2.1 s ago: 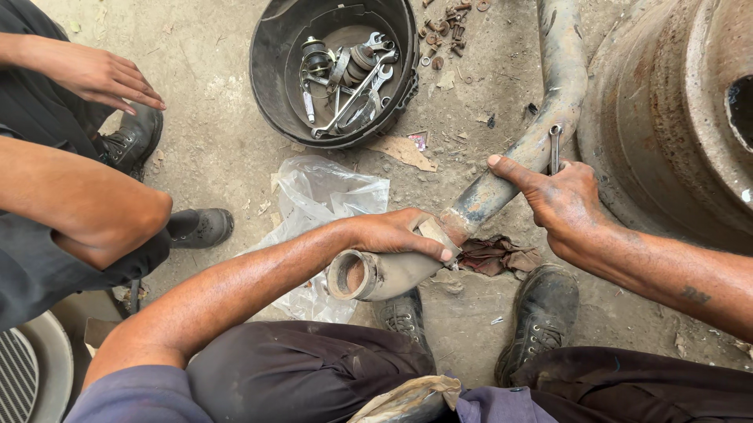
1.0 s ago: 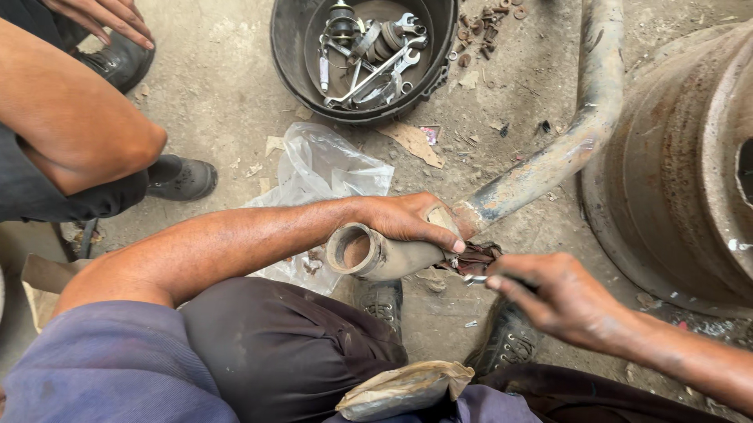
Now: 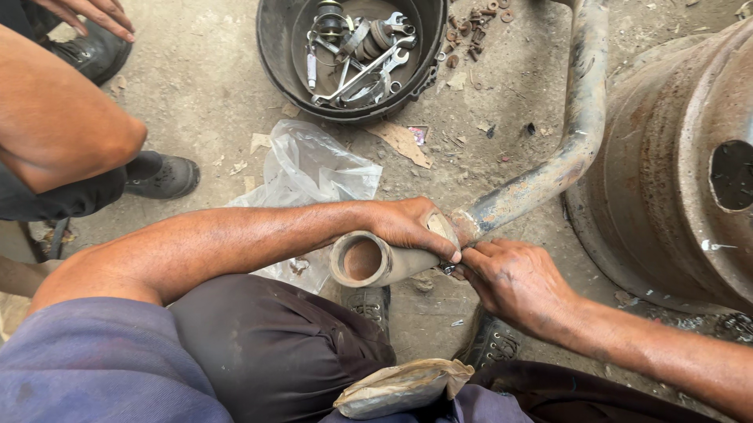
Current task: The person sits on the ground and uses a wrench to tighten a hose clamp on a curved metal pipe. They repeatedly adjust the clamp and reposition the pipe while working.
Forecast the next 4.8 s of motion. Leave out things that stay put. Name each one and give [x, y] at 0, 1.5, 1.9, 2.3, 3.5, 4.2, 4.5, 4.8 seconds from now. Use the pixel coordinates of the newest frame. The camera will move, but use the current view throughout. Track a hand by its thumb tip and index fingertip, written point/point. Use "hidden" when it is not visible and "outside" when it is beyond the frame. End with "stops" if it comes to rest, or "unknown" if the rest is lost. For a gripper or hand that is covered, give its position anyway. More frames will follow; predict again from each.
small combination wrench: [461, 269] [464, 295] [490, 280] [478, 274] [476, 274] [455, 308] [483, 279] [474, 274]
right hand: [463, 276]/[474, 270] [458, 275]/[446, 289] [471, 285]/[478, 299] [471, 281]/[474, 270] [468, 276]/[472, 273] [461, 275]/[441, 284] [467, 280]/[468, 299] [463, 276]/[466, 270]

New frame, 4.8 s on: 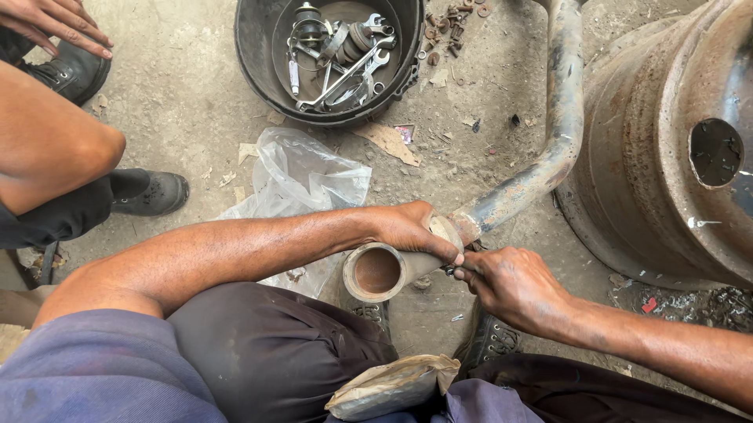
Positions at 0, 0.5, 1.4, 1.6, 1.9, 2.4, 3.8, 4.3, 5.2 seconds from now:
curved metal pipe with clamped elbow hose: [542, 176] [538, 176] [539, 172] [545, 169] [554, 160] [539, 92] [494, 101] [487, 107] [489, 111]
small combination wrench: [467, 271] [448, 309] [522, 252] [531, 233] [541, 220] [530, 154] [511, 145] [515, 189] [489, 198]
left hand: [453, 262]/[452, 254] [455, 264]/[451, 256] [455, 266]/[455, 259] [456, 264]/[454, 260] [456, 268]/[454, 258] [463, 225]/[449, 208] [470, 182]/[455, 185] [466, 177]/[452, 185] [478, 183]/[463, 192]
right hand: [456, 274]/[459, 269] [452, 279]/[439, 289] [522, 218]/[520, 226] [534, 175]/[529, 190] [534, 156]/[535, 171] [523, 87]/[511, 106] [489, 108]/[494, 116] [503, 188]/[494, 197] [480, 199]/[479, 190]

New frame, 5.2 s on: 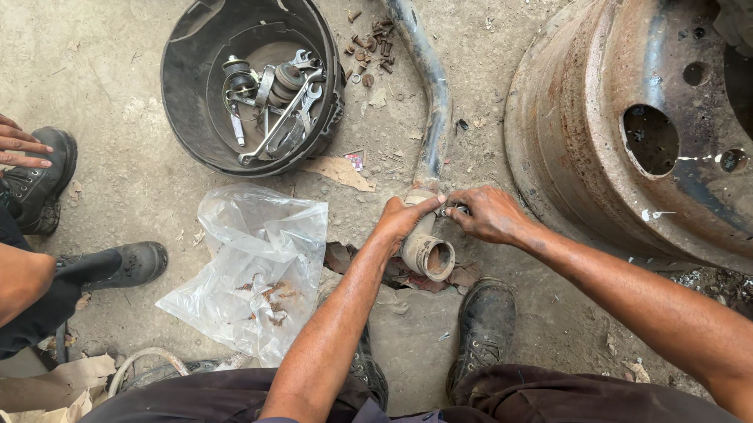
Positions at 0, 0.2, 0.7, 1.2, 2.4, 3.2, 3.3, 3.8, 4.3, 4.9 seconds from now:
small combination wrench: [460, 209] [457, 207] [458, 206] [464, 208] [462, 208] [470, 213] [473, 210] [465, 210] [470, 210] [462, 237]
left hand: [441, 201]/[434, 207] [441, 202]/[431, 210] [442, 200]/[431, 208] [445, 200]/[436, 207] [447, 201]/[440, 205] [446, 195]/[446, 203] stops
right hand: [449, 213]/[450, 202] [449, 212]/[445, 201] [451, 209]/[451, 206] [453, 211]/[462, 223] [454, 213]/[454, 208] [463, 209]/[467, 229] [464, 210]/[463, 219] [457, 213]/[461, 226] [462, 209]/[464, 214] [456, 215]/[452, 223]

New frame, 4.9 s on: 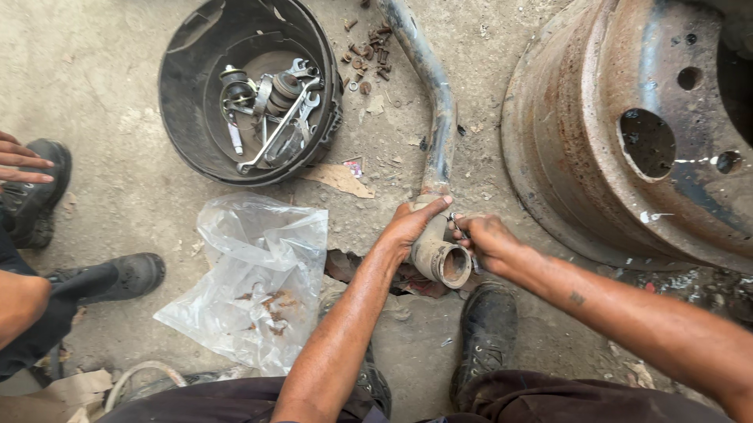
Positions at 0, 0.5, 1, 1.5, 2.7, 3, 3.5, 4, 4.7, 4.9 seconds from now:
curved metal pipe with clamped elbow hose: [442, 120] [445, 124] [448, 122] [444, 119] [444, 118] [447, 118] [450, 129] [452, 106] [421, 68] [434, 57]
small combination wrench: [464, 241] [461, 212] [471, 221] [463, 209] [467, 213] [480, 210] [472, 216] [484, 210] hidden hidden
left hand: [449, 202]/[449, 205] [449, 203]/[447, 205] [451, 202]/[449, 203] [449, 202]/[447, 207] [439, 198]/[443, 202] [445, 201]/[446, 204] [451, 209]/[455, 207] [458, 200]/[460, 199] [453, 194]/[457, 192] [458, 187]/[442, 187]
right hand: [457, 219]/[453, 228] [460, 219]/[459, 207] [465, 219]/[465, 228] [455, 214]/[453, 201] [465, 216]/[474, 231] [473, 212]/[474, 226] [465, 225]/[463, 214] [474, 209]/[478, 221] [465, 206]/[459, 190] unknown

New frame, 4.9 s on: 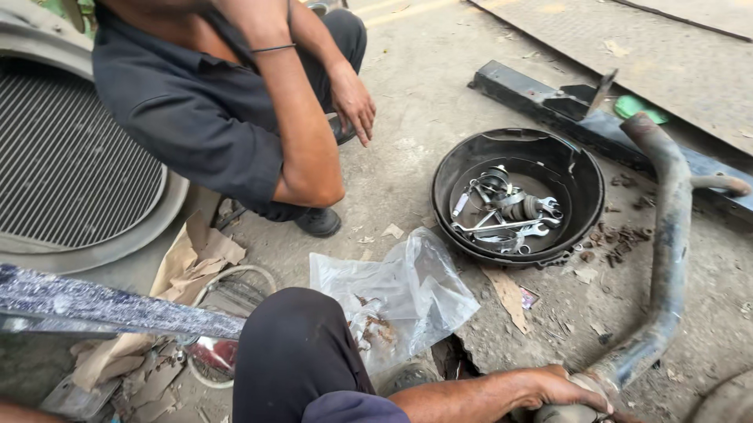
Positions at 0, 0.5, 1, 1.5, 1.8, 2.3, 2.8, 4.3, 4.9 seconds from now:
curved metal pipe with clamped elbow hose: [666, 300] [663, 307] [659, 312] [654, 332] [642, 347] [647, 351] [645, 352] [649, 357] [651, 357]
left hand: [603, 410]/[574, 393] [606, 414]/[579, 401] [605, 413]/[588, 406] [596, 422]/[577, 414] [595, 416]/[585, 422] [579, 385]/[582, 416] [577, 408]/[584, 420] outside/[584, 422] outside

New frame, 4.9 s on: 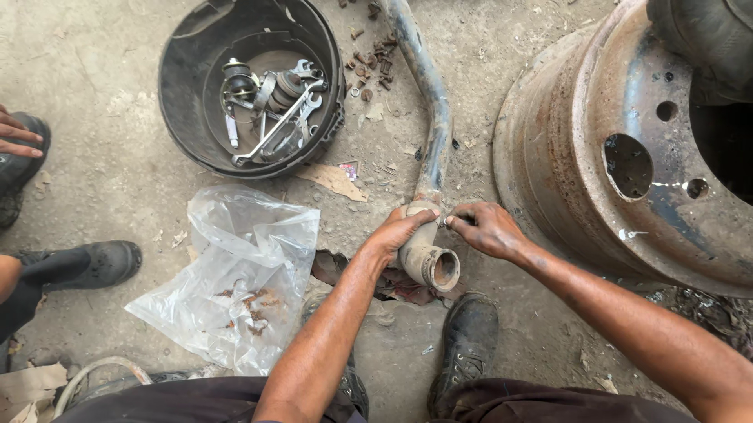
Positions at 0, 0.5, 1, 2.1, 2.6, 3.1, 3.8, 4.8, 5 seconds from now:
small combination wrench: [460, 220] [449, 220] [455, 226] [460, 224] [451, 225] [455, 227] [450, 224] [454, 223] [448, 253]
left hand: [435, 215]/[437, 212] [433, 214]/[436, 209] [434, 214]/[436, 207] [431, 210]/[435, 210] [433, 214]/[430, 214] [434, 215]/[431, 215] [434, 218]/[430, 215] [420, 195]/[411, 210] [421, 195]/[428, 215]
right hand: [450, 221]/[454, 220] [442, 224]/[449, 225] [447, 224]/[449, 227] [451, 226]/[454, 237] [444, 227]/[449, 239] [450, 225]/[448, 236] [441, 229]/[445, 227] [441, 224]/[447, 241] [444, 231]/[439, 242]

